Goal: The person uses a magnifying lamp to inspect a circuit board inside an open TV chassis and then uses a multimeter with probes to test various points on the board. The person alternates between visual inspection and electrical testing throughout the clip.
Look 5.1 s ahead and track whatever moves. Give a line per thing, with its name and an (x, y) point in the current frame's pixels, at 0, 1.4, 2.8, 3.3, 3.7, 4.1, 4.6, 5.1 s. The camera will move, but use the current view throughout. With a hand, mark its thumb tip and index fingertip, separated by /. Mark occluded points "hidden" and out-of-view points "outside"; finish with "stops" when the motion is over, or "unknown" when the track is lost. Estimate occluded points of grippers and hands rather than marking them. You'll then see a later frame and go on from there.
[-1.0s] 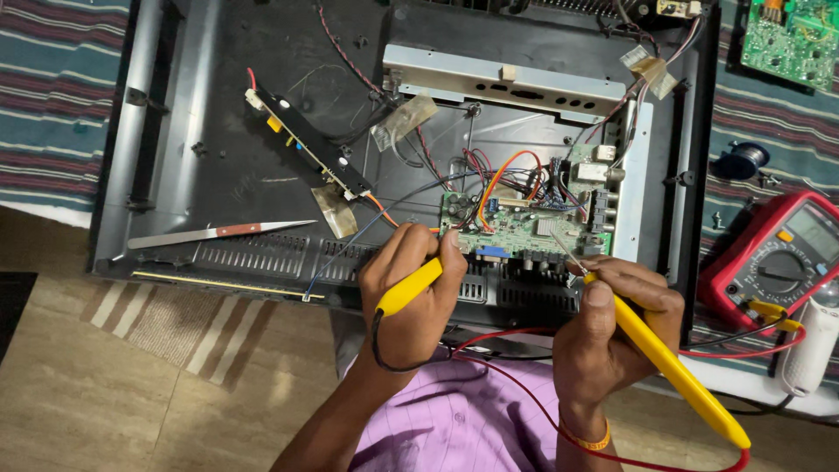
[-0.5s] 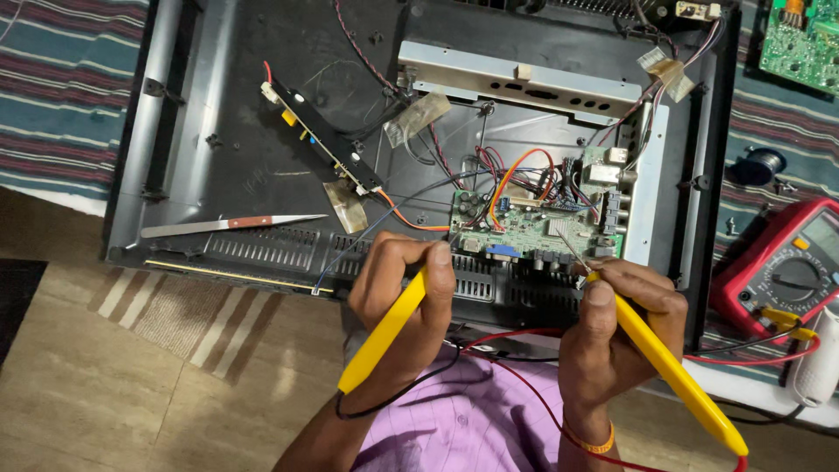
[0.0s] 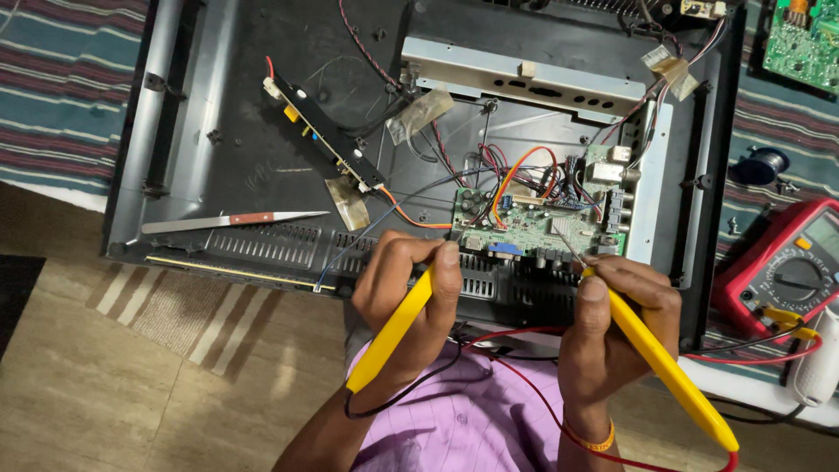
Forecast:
yellow multimeter probe with black lead: (391, 330) (414, 281) (419, 276) (412, 273) (407, 268) (410, 271) (383, 322) (491, 407)
yellow multimeter probe with red lead: (658, 357) (608, 338) (545, 320) (548, 325) (547, 324) (586, 341) (626, 317) (642, 405)
left hand: (450, 245)/(437, 251) (459, 234)/(437, 256) (461, 230)/(438, 254) (457, 229)/(438, 252) (456, 230)/(437, 253) (458, 230)/(438, 253) (452, 258)/(434, 265) (537, 331)/(524, 318)
right hand: (597, 281)/(609, 276) (557, 270)/(567, 263) (503, 272)/(517, 268) (501, 274)/(517, 278) (498, 275)/(515, 277) (545, 275)/(555, 269) (577, 296)/(597, 260) (616, 350)/(642, 329)

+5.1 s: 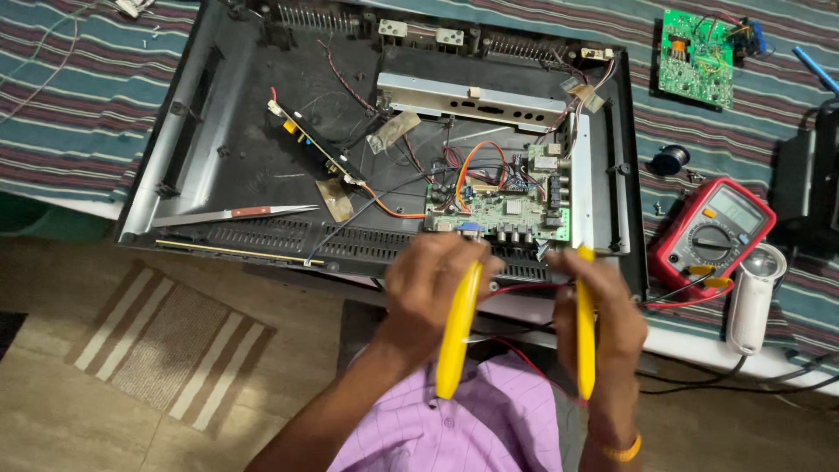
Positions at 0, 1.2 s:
yellow multimeter probe with black lead: (459, 325) (757, 199)
yellow multimeter probe with red lead: (585, 321) (764, 261)
left hand: (491, 261)/(478, 245) (537, 376)/(529, 341)
right hand: (562, 284)/(575, 255) (751, 244)/(775, 213)

